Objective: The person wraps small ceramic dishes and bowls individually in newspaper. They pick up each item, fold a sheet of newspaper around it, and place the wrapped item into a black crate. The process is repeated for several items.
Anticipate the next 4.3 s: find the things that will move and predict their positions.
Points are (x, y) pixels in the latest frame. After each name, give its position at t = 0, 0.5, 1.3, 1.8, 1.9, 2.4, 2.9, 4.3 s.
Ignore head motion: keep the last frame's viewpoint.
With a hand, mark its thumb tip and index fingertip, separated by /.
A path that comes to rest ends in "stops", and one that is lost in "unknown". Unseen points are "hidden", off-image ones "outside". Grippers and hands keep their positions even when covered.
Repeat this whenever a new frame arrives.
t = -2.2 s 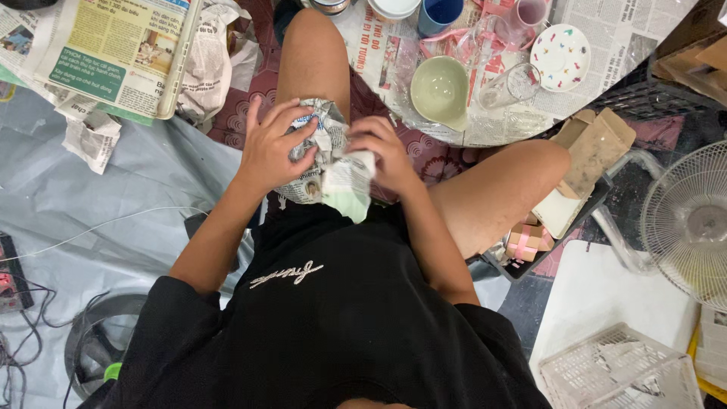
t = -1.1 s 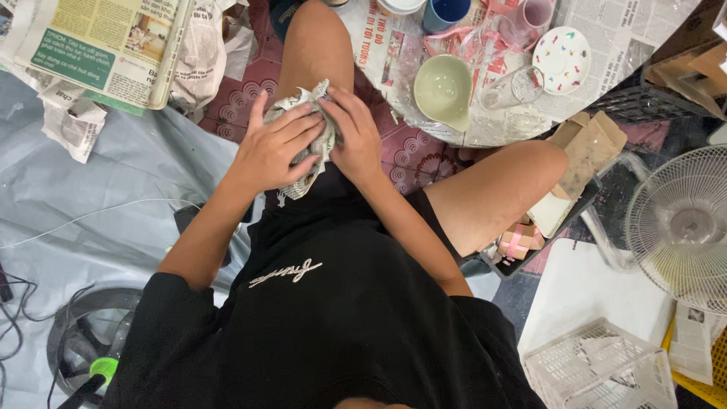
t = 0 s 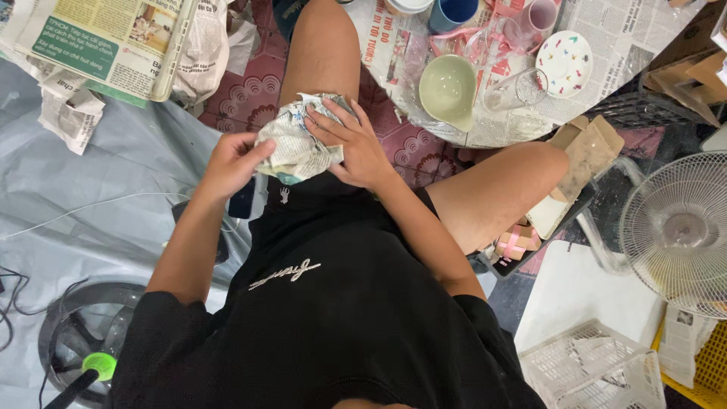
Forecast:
small dish wrapped in newspaper: (304, 136) (318, 121) (317, 123) (317, 120) (318, 120) (320, 121) (324, 124) (505, 37)
left hand: (271, 142)/(277, 149) (324, 168)/(319, 119) (316, 164)/(310, 124) (311, 155)/(307, 135) (310, 152)/(309, 134) (299, 152)/(303, 103) (299, 134)/(317, 123) (476, 32)/outside
right hand: (324, 160)/(304, 121) (318, 153)/(319, 127) (318, 172)/(321, 140) (321, 161)/(308, 143) (318, 157)/(310, 135) (329, 153)/(315, 130) (330, 146)/(324, 120) (490, 64)/(493, 51)

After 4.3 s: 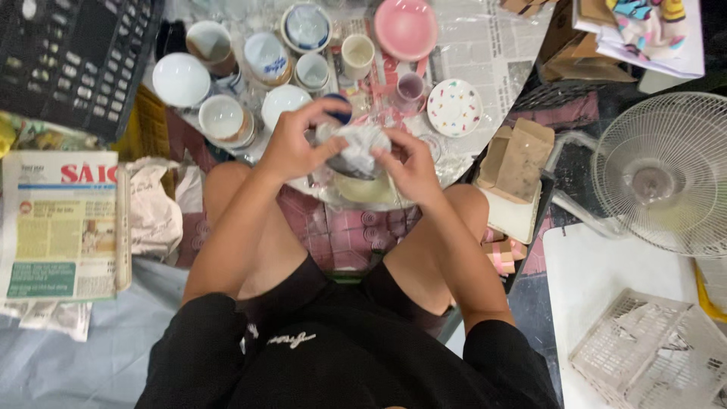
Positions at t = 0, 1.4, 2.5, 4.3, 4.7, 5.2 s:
small dish wrapped in newspaper: (356, 150) outside outside outside outside hidden
torn newspaper sheet with blue headline: hidden hidden hidden hidden (286, 202) (328, 209)
left hand: (341, 143)/(343, 114) (368, 126)/(369, 92) outside outside (262, 171)/(264, 165) (328, 225)/(318, 193)
right hand: (375, 152)/(374, 139) outside (208, 214)/(195, 167) (217, 209)/(211, 167) (308, 220)/(310, 172) (348, 225)/(341, 195)

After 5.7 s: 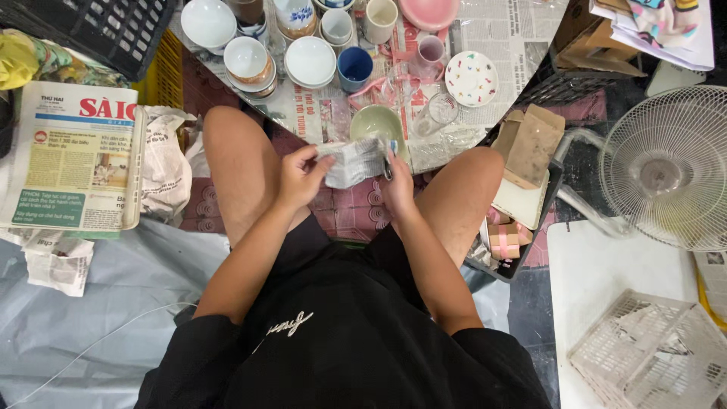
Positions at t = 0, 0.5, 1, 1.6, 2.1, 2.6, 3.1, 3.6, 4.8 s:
torn newspaper sheet with blue headline: (354, 161) (370, 145) (363, 181) (327, 148) (333, 142) (351, 163) (361, 162) (306, 175) (279, 202)
left hand: (331, 159)/(333, 153) (330, 170)/(336, 164) (340, 161)/(341, 158) (340, 170)/(334, 162) (303, 145)/(308, 137) (289, 139)/(293, 135) (330, 156)/(328, 142) (231, 141)/(232, 139) (285, 210)/(276, 170)
right hand: (393, 155)/(381, 151) (411, 142)/(399, 137) (392, 153)/(384, 144) (336, 192)/(357, 148) (379, 157)/(384, 148) (431, 138)/(436, 130) (438, 143)/(438, 136) (400, 121)/(399, 129) (354, 152)/(366, 128)

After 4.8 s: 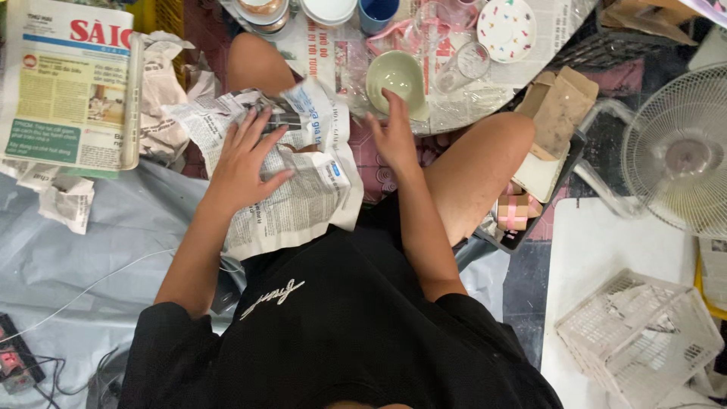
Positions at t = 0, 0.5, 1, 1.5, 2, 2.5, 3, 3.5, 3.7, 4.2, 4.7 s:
pale green spouted bowl: (395, 82) (391, 83) (389, 81) (366, 89) (253, 112) (238, 165) (226, 180) (237, 186) (236, 183) (233, 181) (227, 181)
torn newspaper sheet with blue headline: (284, 165) (277, 155) (279, 162) (276, 169) (267, 178) (254, 173) (252, 174) (275, 187) stops
left hand: (290, 174)/(283, 128) (292, 161)/(284, 129) (294, 163)/(285, 133) (290, 164)/(281, 135) (292, 169)/(272, 133) (213, 163)/(179, 137) (206, 156)/(198, 144) (257, 209)/(250, 187) (255, 182)/(247, 173) (257, 176)/(241, 153) (256, 180)/(244, 157)
right hand: (368, 114)/(384, 87) (364, 119)/(376, 90) (383, 106)/(382, 96) (381, 110)/(386, 99) (330, 155)/(332, 147) (306, 195)/(302, 183) (298, 207)/(291, 195) (299, 208)/(290, 195) (298, 210)/(290, 197) (359, 132)/(381, 102) (306, 146)/(309, 125)

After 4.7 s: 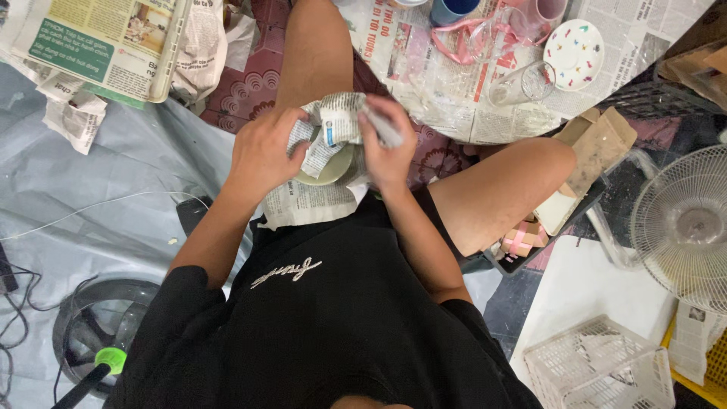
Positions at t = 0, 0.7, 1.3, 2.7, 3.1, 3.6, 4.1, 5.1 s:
pale green spouted bowl: (321, 151) (318, 145) (319, 146) (322, 150) (316, 148) (313, 141) (322, 141) (463, 88)
torn newspaper sheet with blue headline: (324, 157) (311, 160) (320, 164) (298, 165) (293, 158) (306, 144) (318, 143) (463, 88)
left hand: (305, 146)/(302, 120) (313, 136)/(299, 98) (306, 131)/(307, 103) (283, 149)/(282, 130) (277, 166)/(283, 180) (291, 186)/(309, 158) (311, 192)/(302, 168) (366, 137)/(373, 121)
right hand: (361, 124)/(371, 103) (309, 195)/(310, 147) (370, 188)/(376, 164) (309, 196)/(322, 141) (307, 191)/(316, 138) (325, 184)/(318, 137) (325, 183)/(307, 164) (490, 121)/(485, 96)

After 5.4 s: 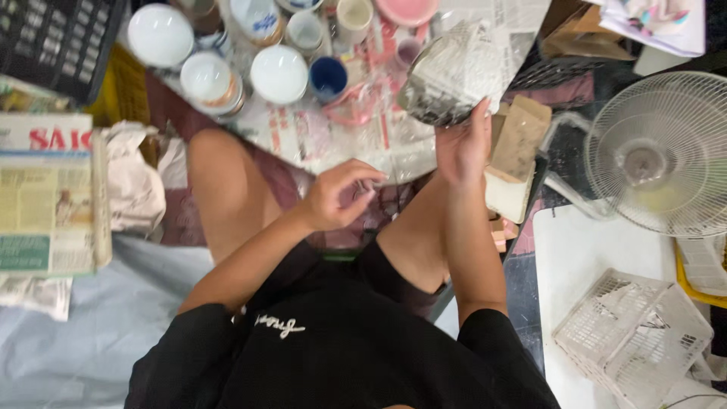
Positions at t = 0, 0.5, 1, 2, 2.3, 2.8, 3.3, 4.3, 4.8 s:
pale green spouted bowl: (452, 80) outside outside stops
torn newspaper sheet with blue headline: (452, 77) outside outside stops
left hand: (370, 192)/(380, 176) (398, 143)/(412, 129) (397, 158)/(420, 135) (360, 131)/(372, 100) (281, 136)/(288, 120) outside outside outside outside
right hand: (488, 102)/(471, 80) outside outside (391, 63)/(374, 53) (343, 128)/(326, 112) (245, 191)/(231, 158) (228, 199)/(214, 167) (213, 204)/(198, 176) (212, 202)/(197, 175)

